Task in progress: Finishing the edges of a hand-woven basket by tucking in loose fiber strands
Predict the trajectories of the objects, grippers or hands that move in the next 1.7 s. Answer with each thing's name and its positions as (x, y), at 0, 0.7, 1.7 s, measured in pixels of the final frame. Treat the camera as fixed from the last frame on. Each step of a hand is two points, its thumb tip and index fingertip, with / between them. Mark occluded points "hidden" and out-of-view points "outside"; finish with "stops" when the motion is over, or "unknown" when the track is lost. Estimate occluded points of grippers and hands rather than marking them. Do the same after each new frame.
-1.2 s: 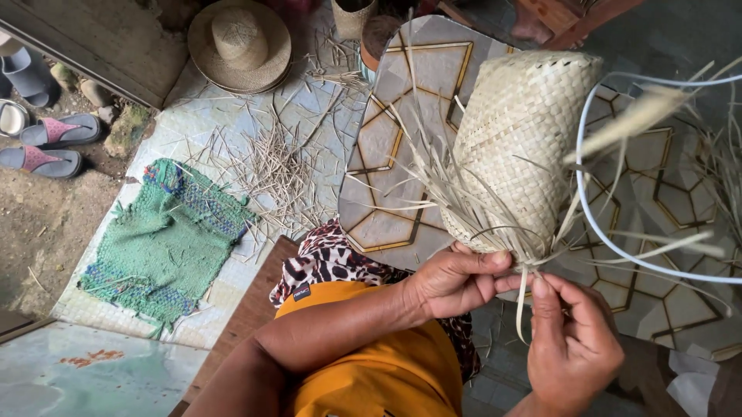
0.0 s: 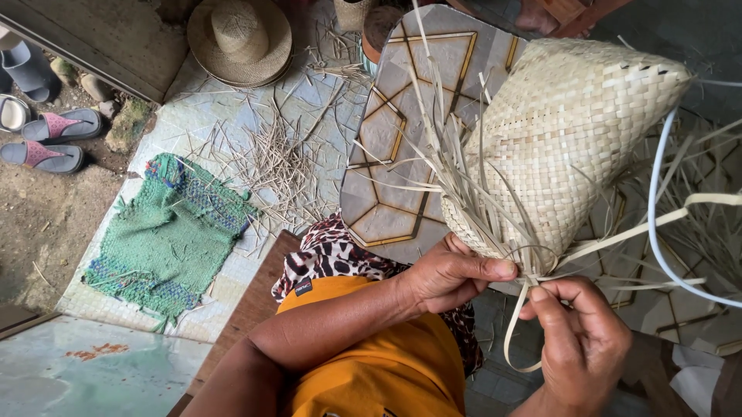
woven straw basket: (556, 151) (569, 152) (514, 176)
left hand: (510, 274)/(520, 250) (516, 282)/(526, 258) (487, 242)/(444, 247)
right hand: (541, 289)/(537, 296) (547, 294)/(545, 298) (517, 250)/(512, 231)

